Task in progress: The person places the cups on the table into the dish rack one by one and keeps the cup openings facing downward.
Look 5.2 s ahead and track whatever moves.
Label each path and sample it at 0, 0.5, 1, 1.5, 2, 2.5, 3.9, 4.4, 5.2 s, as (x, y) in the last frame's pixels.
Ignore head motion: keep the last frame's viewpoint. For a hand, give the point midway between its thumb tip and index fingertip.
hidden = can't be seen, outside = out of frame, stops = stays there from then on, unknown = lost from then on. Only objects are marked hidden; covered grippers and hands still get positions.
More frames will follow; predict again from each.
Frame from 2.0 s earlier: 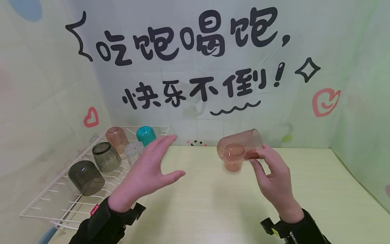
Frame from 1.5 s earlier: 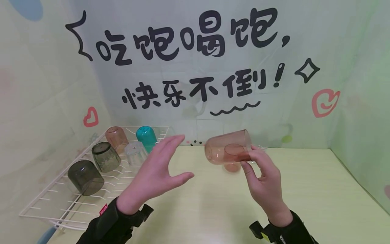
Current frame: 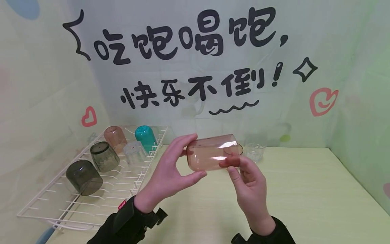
translucent pink cup: (212, 153) (211, 154) (210, 155) (207, 155) (204, 154) (193, 150) (157, 148) (146, 151) (127, 158)
left hand: (198, 154) (198, 154) (197, 154) (195, 155) (191, 154) (181, 151) (149, 144) (140, 147) (125, 153)
right hand: (224, 163) (223, 164) (226, 161) (228, 159) (231, 158) (235, 158) (239, 159) (240, 159) (243, 161)

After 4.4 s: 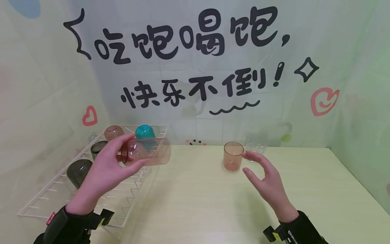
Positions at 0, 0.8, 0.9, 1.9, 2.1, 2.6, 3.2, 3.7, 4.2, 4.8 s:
translucent pink cup: (146, 151) (126, 158) (125, 159) (117, 168) (116, 169) (118, 174) (119, 176) (121, 176) stops
left hand: (140, 148) (125, 153) (124, 154) (116, 165) (116, 166) (118, 170) (119, 171) (121, 170) (122, 169) (129, 165)

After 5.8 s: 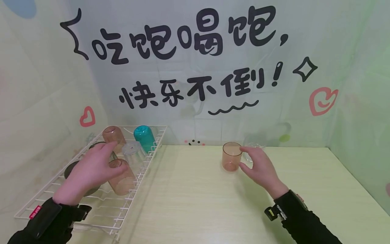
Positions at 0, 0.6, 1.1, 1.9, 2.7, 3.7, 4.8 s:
translucent pink cup: (232, 157) (232, 157) (232, 157) (233, 157) (235, 160) (232, 151) (226, 149)
left hand: (124, 154) (130, 155) (142, 159) (161, 161) (173, 160) (181, 154) (196, 154)
right hand: (236, 155) (229, 155) (225, 156) (229, 160) (232, 164) (233, 159) (232, 160)

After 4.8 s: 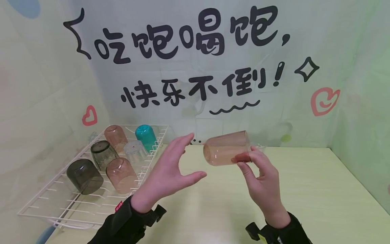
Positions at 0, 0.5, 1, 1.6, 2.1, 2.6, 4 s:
translucent pink cup: (227, 148) (223, 152) (221, 154) (221, 155) (218, 158) (217, 158) (199, 153)
left hand: (197, 153) (201, 152) (204, 154) (206, 155) (207, 155) (207, 156) (190, 151)
right hand: (233, 159) (230, 164) (230, 166) (230, 166) (228, 168) (228, 167) (247, 163)

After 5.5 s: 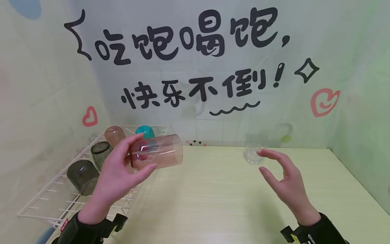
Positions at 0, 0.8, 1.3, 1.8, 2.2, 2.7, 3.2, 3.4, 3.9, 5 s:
translucent pink cup: (157, 152) (137, 158) (126, 165) (112, 172) (95, 176) (84, 185) (75, 189) (73, 191) (70, 193) (68, 199)
left hand: (150, 150) (131, 155) (121, 162) (109, 166) (93, 170) (83, 180) (75, 180) (72, 180) (72, 180) (67, 185)
right hand: (256, 160) (260, 161) (261, 160) (262, 160) (264, 157) (265, 155) (265, 155) (265, 155) (265, 154) (261, 149)

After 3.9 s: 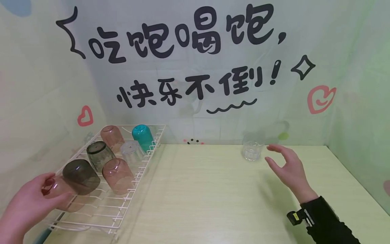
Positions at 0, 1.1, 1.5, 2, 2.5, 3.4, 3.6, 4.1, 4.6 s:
left hand: (67, 181) (63, 186) (64, 185) (64, 181) (63, 175) (66, 171) (67, 171) (75, 170) (88, 170)
right hand: (262, 152) (258, 147) (258, 146) (256, 144) (251, 143) (248, 145) (248, 146) stops

